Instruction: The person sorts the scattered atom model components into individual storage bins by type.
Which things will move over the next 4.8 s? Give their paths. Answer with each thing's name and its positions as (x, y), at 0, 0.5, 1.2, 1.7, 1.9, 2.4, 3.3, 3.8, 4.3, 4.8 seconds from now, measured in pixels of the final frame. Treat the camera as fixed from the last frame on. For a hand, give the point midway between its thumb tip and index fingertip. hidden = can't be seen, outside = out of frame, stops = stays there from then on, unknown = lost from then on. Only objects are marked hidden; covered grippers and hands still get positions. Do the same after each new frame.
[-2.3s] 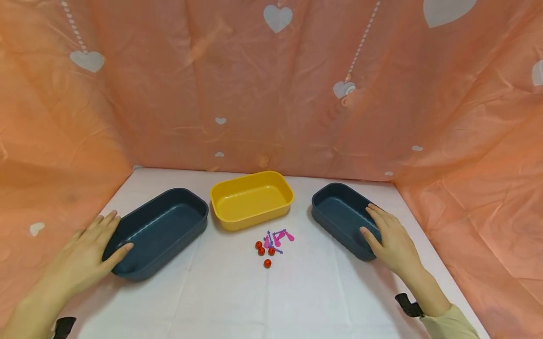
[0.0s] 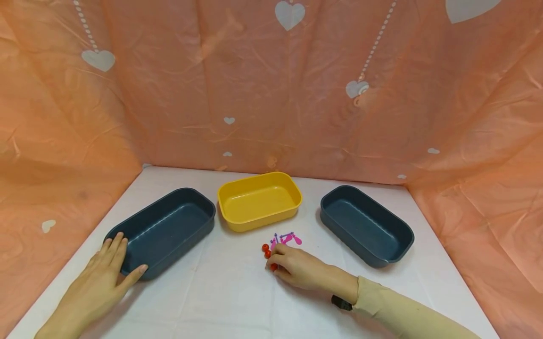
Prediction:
red atom ball: (273, 266) (274, 267) (261, 251) (226, 233) (211, 227) (189, 225) (186, 231) stops
right hand: (268, 272) (268, 273) (255, 255) (221, 236) (206, 230) (184, 228) (184, 225) (195, 221) (228, 220) (263, 226)

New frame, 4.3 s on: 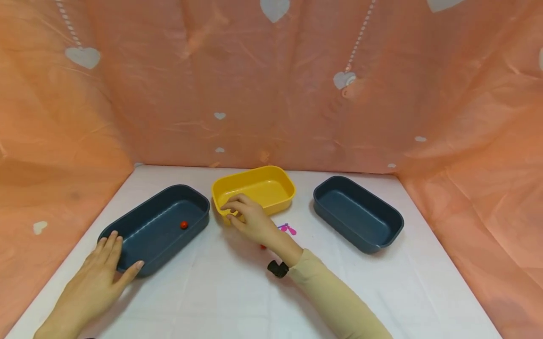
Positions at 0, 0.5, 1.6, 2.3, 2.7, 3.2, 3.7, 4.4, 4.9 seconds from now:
red atom ball: hidden (275, 246) (274, 246) (274, 247) (271, 243) (257, 230) (225, 219) (189, 216) (187, 217)
right hand: (221, 215) (256, 219) (267, 247) (268, 252) (266, 247) (252, 232) (222, 223) (185, 219) (183, 220)

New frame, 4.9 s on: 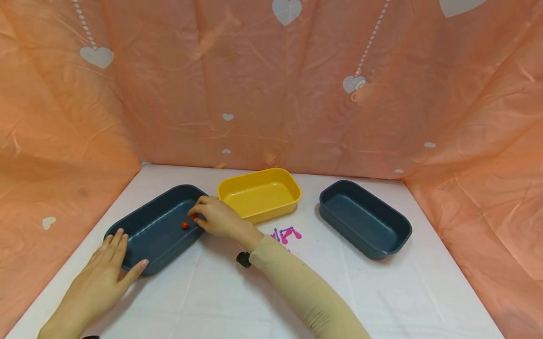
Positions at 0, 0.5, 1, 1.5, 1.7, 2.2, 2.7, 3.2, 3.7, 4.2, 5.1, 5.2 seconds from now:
red atom ball: (193, 217) (186, 232) stops
red atom ball: (266, 243) (266, 243) (266, 243) (266, 243) (266, 243) (266, 243) (266, 243) (266, 243) (266, 241) (264, 239) (235, 219) (229, 217)
right hand: (189, 219) (187, 220) (186, 220) (203, 216) (214, 215) (241, 222) (253, 234) (258, 241) (261, 243) (259, 241) (231, 223) (226, 220)

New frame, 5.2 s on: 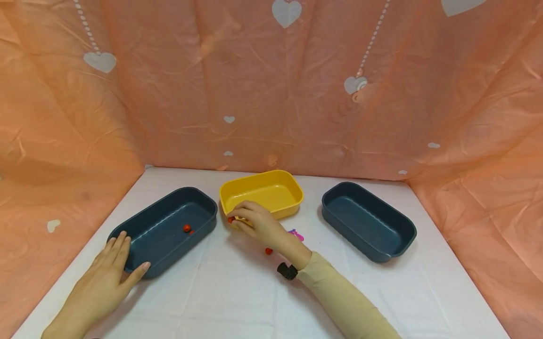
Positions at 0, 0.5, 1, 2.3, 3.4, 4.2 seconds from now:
red atom ball: (231, 219) (212, 215) (200, 214) (189, 232) hidden hidden
right hand: (227, 222) (207, 216) (196, 216) (197, 216) (227, 210) (252, 223)

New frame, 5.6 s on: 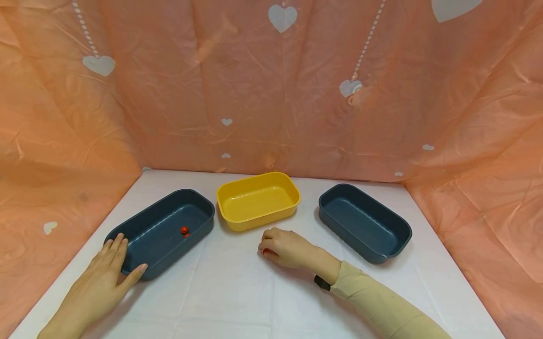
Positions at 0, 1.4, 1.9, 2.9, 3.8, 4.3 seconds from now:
red atom ball: (266, 251) (238, 238) (215, 225) (197, 217) (174, 232) (174, 232)
left hand: (130, 256) (130, 256) (130, 255) (130, 255) (133, 252) (154, 232)
right hand: (259, 254) (232, 241) (210, 227) (192, 219) (203, 216) (229, 208)

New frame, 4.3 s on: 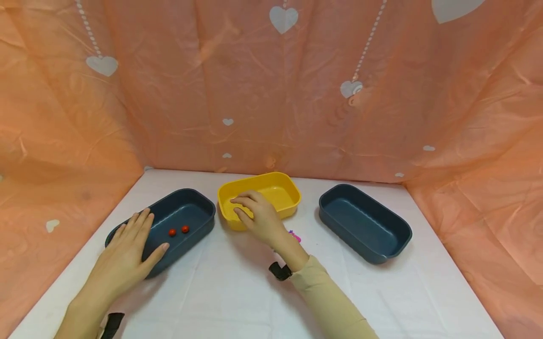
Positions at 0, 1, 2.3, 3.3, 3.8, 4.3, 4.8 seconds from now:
pink teardrop-shaped model piece: (297, 237) (297, 237) hidden (295, 232) (294, 221) (293, 203) (280, 196)
left hand: (156, 231) (223, 203) (227, 207) (228, 207) unknown
right hand: (229, 207) (284, 216) unknown

